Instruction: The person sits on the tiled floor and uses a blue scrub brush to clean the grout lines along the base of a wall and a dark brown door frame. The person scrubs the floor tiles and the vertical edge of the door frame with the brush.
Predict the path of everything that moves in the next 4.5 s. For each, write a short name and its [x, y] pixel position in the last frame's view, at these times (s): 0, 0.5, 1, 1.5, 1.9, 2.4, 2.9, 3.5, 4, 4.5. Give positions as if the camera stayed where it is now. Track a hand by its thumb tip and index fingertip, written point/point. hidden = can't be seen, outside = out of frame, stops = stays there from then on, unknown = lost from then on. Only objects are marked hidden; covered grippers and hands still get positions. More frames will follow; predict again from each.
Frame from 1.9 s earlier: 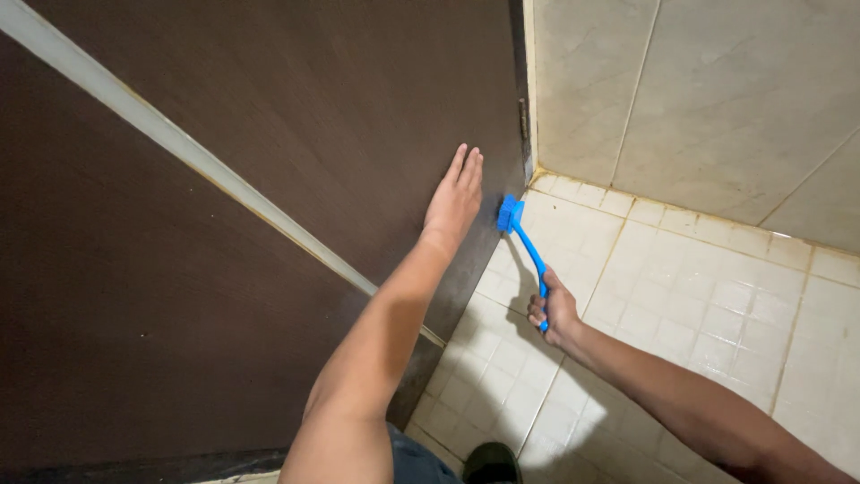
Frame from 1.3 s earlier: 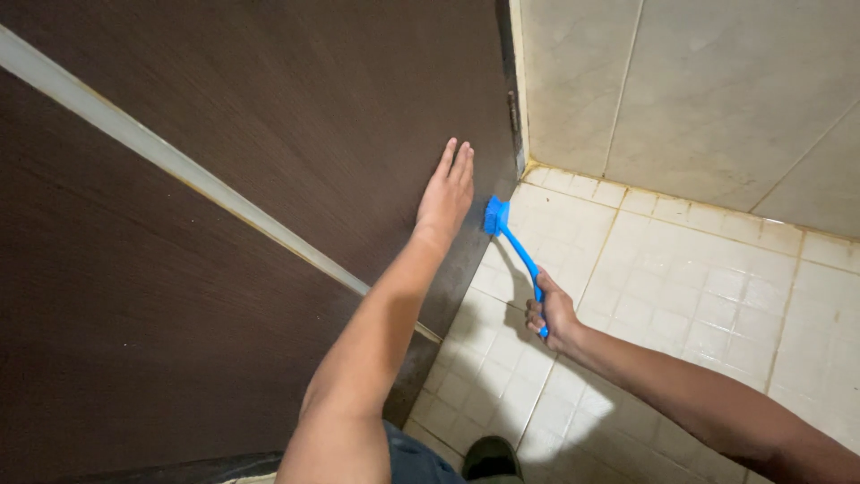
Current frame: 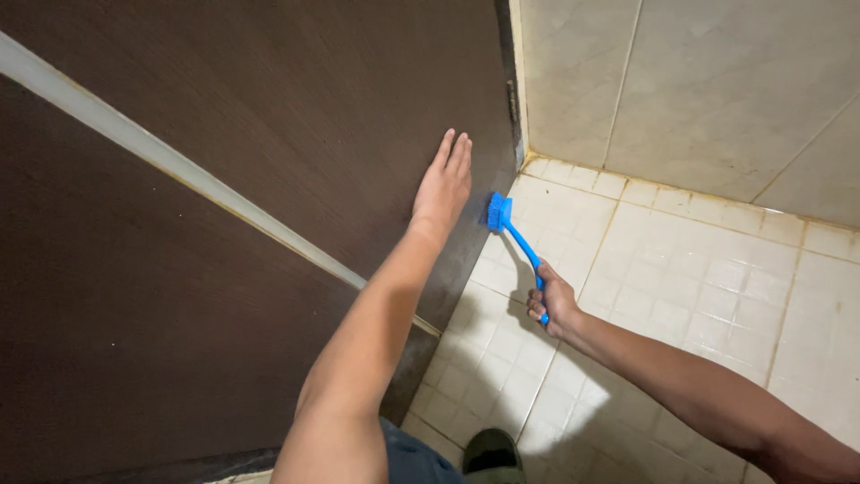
blue scrub brush: [521, 242] [527, 235] [520, 240] [515, 254] [524, 234] [529, 215] [525, 224] [520, 251] [522, 247] [527, 225]
right hand: [542, 267]/[534, 255] [544, 256]/[536, 246] [541, 266]/[534, 254] [538, 282]/[528, 270] [543, 257]/[534, 247] [546, 240]/[539, 228] [546, 247]/[537, 236] [543, 276]/[531, 264] [541, 270]/[529, 259] [547, 249]/[539, 237]

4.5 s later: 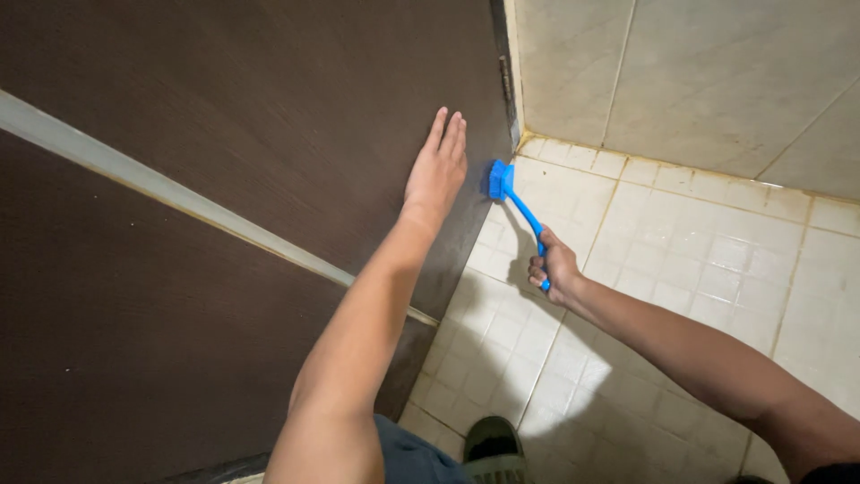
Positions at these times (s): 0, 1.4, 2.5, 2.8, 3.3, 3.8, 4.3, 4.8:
blue scrub brush: [524, 210] [527, 204] [513, 258] [520, 236] [525, 211] [533, 186] [541, 165] [546, 157]
right hand: [545, 235]/[537, 222] [546, 229]/[538, 215] [539, 285]/[526, 270] [543, 261]/[531, 248] [547, 237]/[538, 224] [551, 211]/[546, 199] [557, 186]/[550, 175] [559, 176]/[552, 167]

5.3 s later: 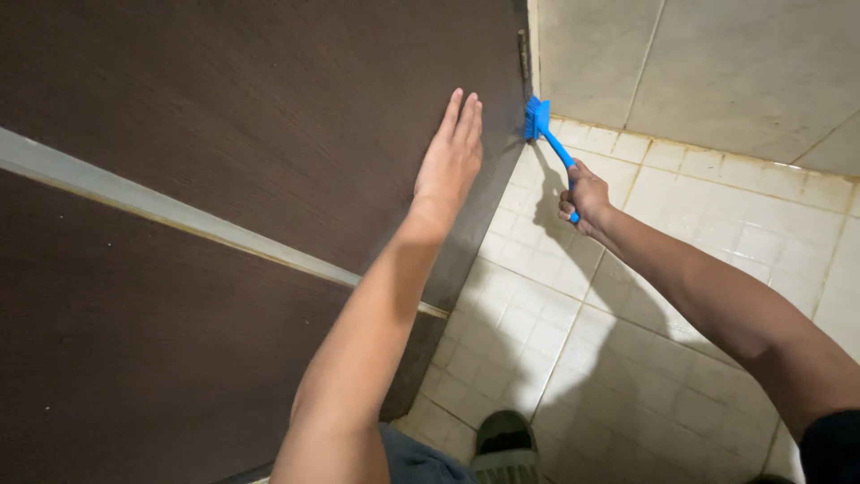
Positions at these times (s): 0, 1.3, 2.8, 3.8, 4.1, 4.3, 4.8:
blue scrub brush: [558, 148] [546, 182] [531, 225] [531, 212] [530, 206] [526, 212] [517, 236]
left hand: [467, 165]/[474, 124] [464, 167]/[471, 129] [466, 165]/[473, 127] [466, 174]/[471, 141] stops
right hand: [575, 169]/[568, 155] [567, 204]/[556, 192] [546, 246]/[541, 232] [547, 233]/[539, 221] [546, 226]/[536, 220] [541, 236]/[535, 224] [539, 266]/[530, 250]

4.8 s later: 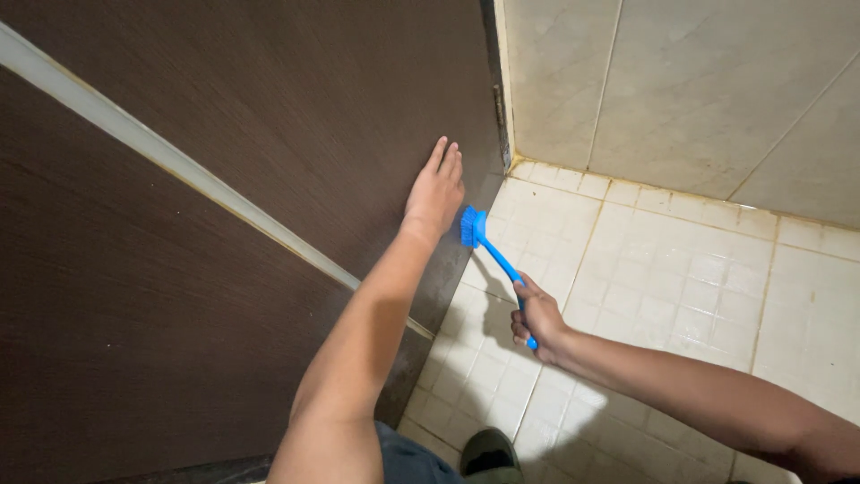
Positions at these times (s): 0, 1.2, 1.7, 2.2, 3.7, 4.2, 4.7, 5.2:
blue scrub brush: [499, 258] [522, 212] [516, 218] [505, 245] [530, 174] [522, 194] [516, 227] [527, 192]
right hand: [518, 284]/[510, 271] [544, 231]/[532, 229] [537, 239]/[531, 257] [524, 272]/[523, 296] [542, 195]/[531, 214] [534, 221]/[529, 241] [528, 251]/[525, 275] [538, 212]/[533, 232]

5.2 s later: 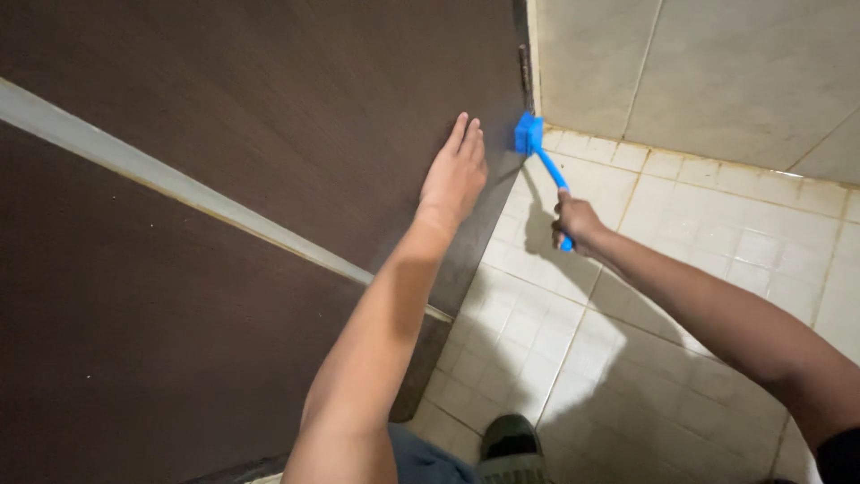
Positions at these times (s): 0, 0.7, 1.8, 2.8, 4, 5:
blue scrub brush: [550, 165] [547, 173] [553, 164] [546, 165] [534, 216] [555, 146]
left hand: [475, 182]/[481, 149] [477, 182]/[483, 149] [474, 183]/[482, 150] [476, 185]/[479, 160] [479, 185]/[482, 163] [476, 193]/[478, 171]
right hand: [561, 188]/[555, 210] [557, 199]/[555, 223] [558, 184]/[557, 205] [551, 182]/[546, 202] [544, 243]/[548, 267] [559, 168]/[558, 191]

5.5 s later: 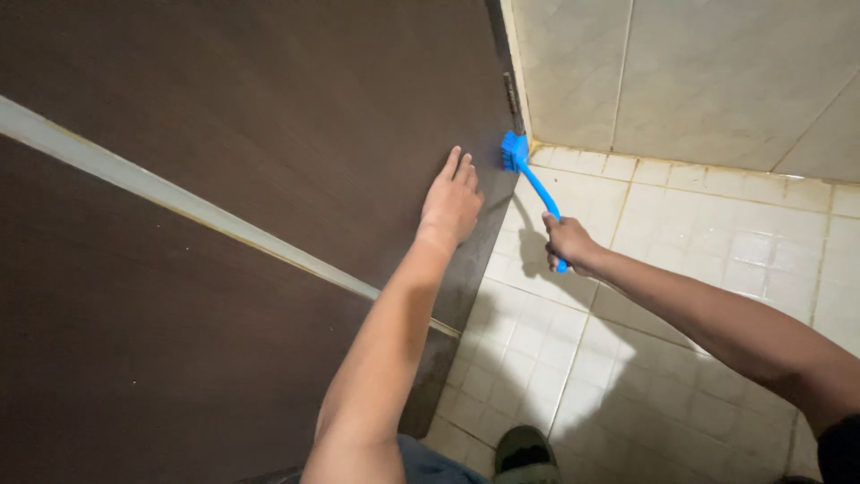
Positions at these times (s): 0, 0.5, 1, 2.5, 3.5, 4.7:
blue scrub brush: [539, 187] [525, 250] [535, 198] [527, 232] [525, 271] [518, 273]
right hand: [546, 213]/[550, 233] [537, 276]/[544, 299] [541, 222]/[546, 246] [531, 262]/[538, 284] [526, 293]/[530, 308] [526, 299]/[524, 308]

